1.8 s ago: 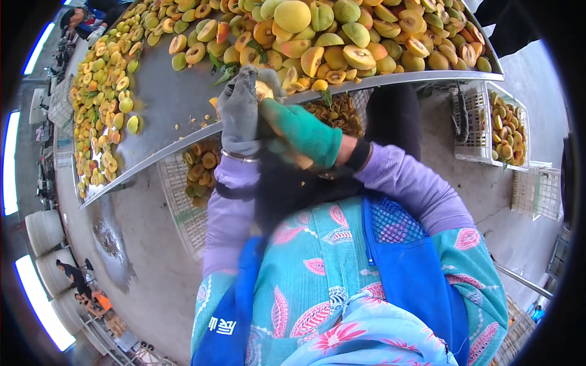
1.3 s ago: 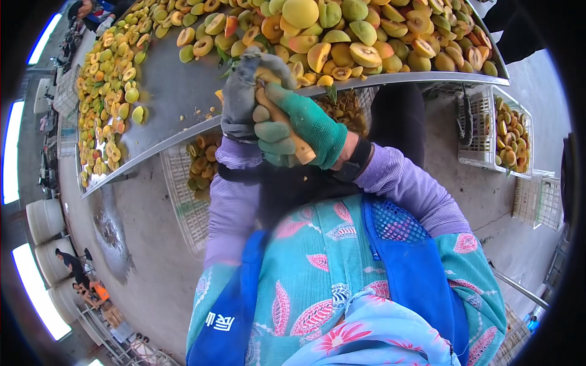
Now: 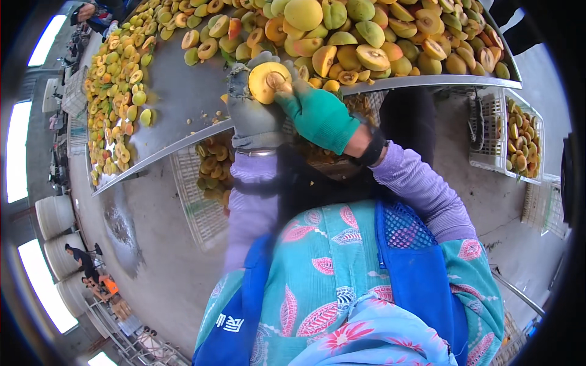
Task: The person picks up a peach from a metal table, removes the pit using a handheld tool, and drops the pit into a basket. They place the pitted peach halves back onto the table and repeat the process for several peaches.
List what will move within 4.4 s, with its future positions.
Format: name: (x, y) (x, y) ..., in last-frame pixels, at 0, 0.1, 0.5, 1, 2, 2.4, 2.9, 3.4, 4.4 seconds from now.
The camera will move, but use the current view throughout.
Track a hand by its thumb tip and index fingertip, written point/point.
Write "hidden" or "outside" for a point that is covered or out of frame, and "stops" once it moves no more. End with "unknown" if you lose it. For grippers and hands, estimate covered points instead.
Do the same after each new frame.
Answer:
wooden-handled pitting tool: (286, 90) (285, 89) (287, 102) (300, 138) (283, 83) (310, 76) (290, 98) (305, 81) (311, 159)
large yellow peach half: (269, 82) (269, 82) (276, 89) (281, 89) hidden hidden hidden hidden hidden
orange-skinned peach half: hidden hidden hidden hidden (260, 66) (275, 80) (281, 85) (275, 84) (293, 92)
left hand: (232, 72)/(263, 57) (234, 69)/(265, 55) (255, 66)/(274, 63) (262, 64)/(282, 72) (268, 64)/(266, 58) (285, 82)/(272, 59) (261, 68)/(281, 66) (275, 80)/(282, 70) (281, 67)/(302, 79)
right hand: (279, 98)/(290, 78) (280, 97)/(292, 81) (277, 102)/(283, 107) (282, 105)/(280, 134) (282, 88)/(295, 94) (300, 78)/(301, 94) (281, 103)/(292, 107) (294, 90)/(295, 90) (290, 106)/(281, 135)

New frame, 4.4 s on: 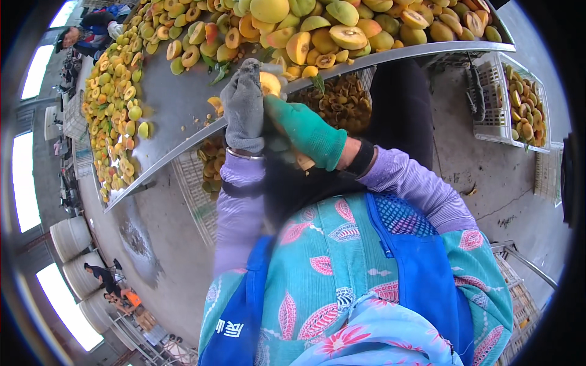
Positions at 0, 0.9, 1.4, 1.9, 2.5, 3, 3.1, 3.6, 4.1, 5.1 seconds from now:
wooden-handled pitting tool: (295, 149) (313, 77) (328, 73) (275, 90) (268, 100) (272, 100) (273, 100) (281, 96) (272, 112) (284, 120)
large golden peach half: hidden hidden hidden (206, 79) (251, 94) (261, 105) (264, 105) (266, 99) (263, 99) (267, 74)
pale yellow peach half: hidden hidden (207, 35) (217, 50) stops
left hand: (252, 63)/(276, 71) (168, 82)/(167, 83) (202, 39)/(200, 41) (218, 77)/(206, 70) (240, 90)/(243, 72) (247, 87)/(261, 76) (248, 87)/(264, 78) (274, 96)/(270, 78) (241, 85)/(246, 77) (246, 66)/(269, 64)
right hand: (265, 99)/(261, 129) (301, 57)/(303, 81) (314, 73)/(315, 68) (273, 88)/(281, 100) (261, 107)/(276, 110) (267, 108)/(285, 108) (267, 108)/(284, 106) (274, 106)/(287, 108) (264, 108)/(267, 129) (265, 89)/(262, 120)

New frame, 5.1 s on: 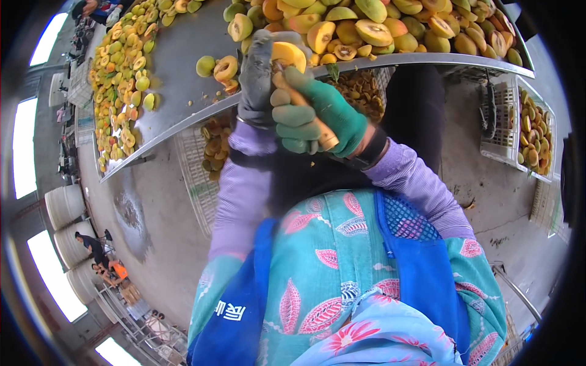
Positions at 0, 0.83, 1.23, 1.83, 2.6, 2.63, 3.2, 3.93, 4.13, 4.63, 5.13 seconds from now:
wooden-handled pitting tool: (301, 107) (302, 82) (280, 77) (282, 88) (346, 129) (341, 131) (267, 80) (299, 147) (291, 128) (302, 129) (279, 130)
yellow-orange peach half: (225, 69) (235, 68) (268, 69) (276, 72) (219, 129) (213, 134) hidden hidden hidden hidden hidden
green-skinned peach half: (206, 66) (206, 66) (206, 66) (206, 66) (206, 66) (206, 66) (245, 73) (284, 75) (281, 60) (288, 80) (230, 98)
left hand: (267, 46)/(290, 48) (241, 71)/(237, 57) (248, 55)/(262, 49) (254, 50)/(272, 50) (206, 107)/(203, 105) (212, 106)/(199, 107) (245, 68)/(249, 57) (266, 45)/(280, 51) (275, 41)/(284, 39) (288, 54)/(303, 68) (224, 83)/(236, 71)
right hand: (284, 73)/(278, 104) (304, 78)/(299, 100) (271, 83)/(287, 90) (274, 84)/(277, 107) (322, 98)/(318, 119) (332, 99)/(326, 116) (263, 86)/(278, 93) (276, 88)/(271, 108) (279, 67)/(270, 103) (283, 83)/(277, 113) (260, 97)/(268, 134)

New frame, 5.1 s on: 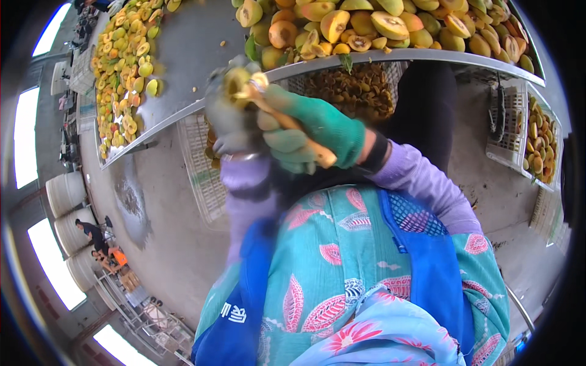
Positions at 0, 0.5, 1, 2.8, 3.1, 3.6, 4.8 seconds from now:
wooden-handled pitting tool: (288, 123) (330, 117) (275, 62) (303, 88) (288, 109) (322, 125) (284, 69)
pale yellow peach half: (249, 13) (250, 19) (254, 51) (288, 45) (277, 55) (211, 126) hidden
orange peach half: (282, 34) (282, 34) (282, 34) (282, 34) (282, 34) (282, 34) (270, 58)
left hand: (232, 72)/(245, 60) (251, 23)/(243, 5) (267, 50)/(256, 36) (273, 17)/(283, 27) (263, 37)/(285, 41) (197, 113)/(200, 110) (239, 46)/(264, 35)
right hand: (270, 87)/(277, 126) (316, 75)/(314, 102) (268, 70)/(284, 71) (281, 51)/(281, 81) (272, 67)/(276, 97) (300, 91)/(299, 117) (279, 75)/(294, 79)

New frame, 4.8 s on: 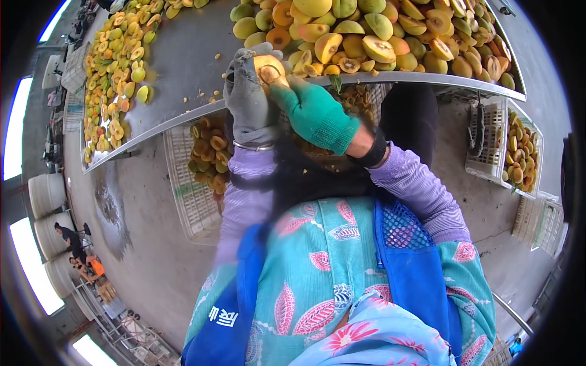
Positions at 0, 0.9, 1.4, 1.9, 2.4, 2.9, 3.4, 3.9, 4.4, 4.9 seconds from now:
wooden-handled pitting tool: (278, 82) (293, 155) (315, 135) (284, 66) (279, 80) (282, 91) (291, 138) (277, 129) (275, 147) (313, 141)
orange peach half: (268, 70) (276, 81) hidden hidden hidden hidden hidden hidden hidden hidden
yellow-green peach half: (256, 40) (256, 40) (256, 40) (256, 54) (278, 63) (289, 78) (287, 71) (266, 83) (256, 105) hidden
left hand: (238, 57)/(262, 48) (266, 52)/(286, 64) (218, 82)/(207, 78) (239, 50)/(246, 40) (251, 53)/(268, 45) (261, 58)/(270, 54) (253, 39)/(267, 45) (246, 54)/(270, 71) (240, 76)/(261, 81) (248, 77)/(246, 71)
right hand: (274, 88)/(286, 93) (273, 90)/(264, 122) (306, 100)/(302, 122) (281, 69)/(285, 82) (273, 81)/(276, 91) (275, 84)/(271, 106) (270, 80)/(271, 119) (254, 97)/(256, 129) (250, 113)/(259, 149) (301, 105)/(296, 128)

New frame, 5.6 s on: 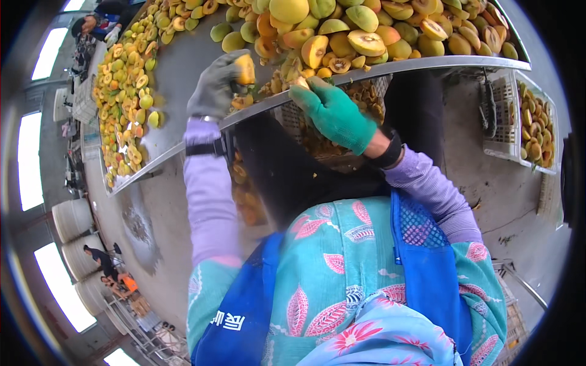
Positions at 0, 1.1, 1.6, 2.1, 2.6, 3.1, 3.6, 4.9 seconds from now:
wooden-handled pitting tool: (300, 86) (290, 147) (293, 135) (299, 140) (280, 130) (283, 139) (322, 135) (352, 159)
small orange peach half: (244, 70) (276, 73) (271, 76) (275, 78) (253, 87) (268, 92) hidden hidden
yellow-green peach half: (234, 42) (234, 42) (234, 42) (234, 42) (234, 42) (234, 42) (234, 42) (237, 95)
left hand: (239, 74)/(247, 58) (262, 47)/(272, 49) (255, 56)/(268, 56) (264, 60)/(277, 61) (248, 83)/(257, 79) (258, 68)/(270, 72) (197, 133)/(196, 131) (214, 87)/(232, 72)
right hand: (288, 89)/(291, 100) (271, 86)/(268, 122) (266, 92)/(271, 118) (266, 91)/(276, 119) (258, 104)/(262, 134) (262, 99)/(258, 130) (304, 104)/(302, 132) (319, 121)/(328, 135)

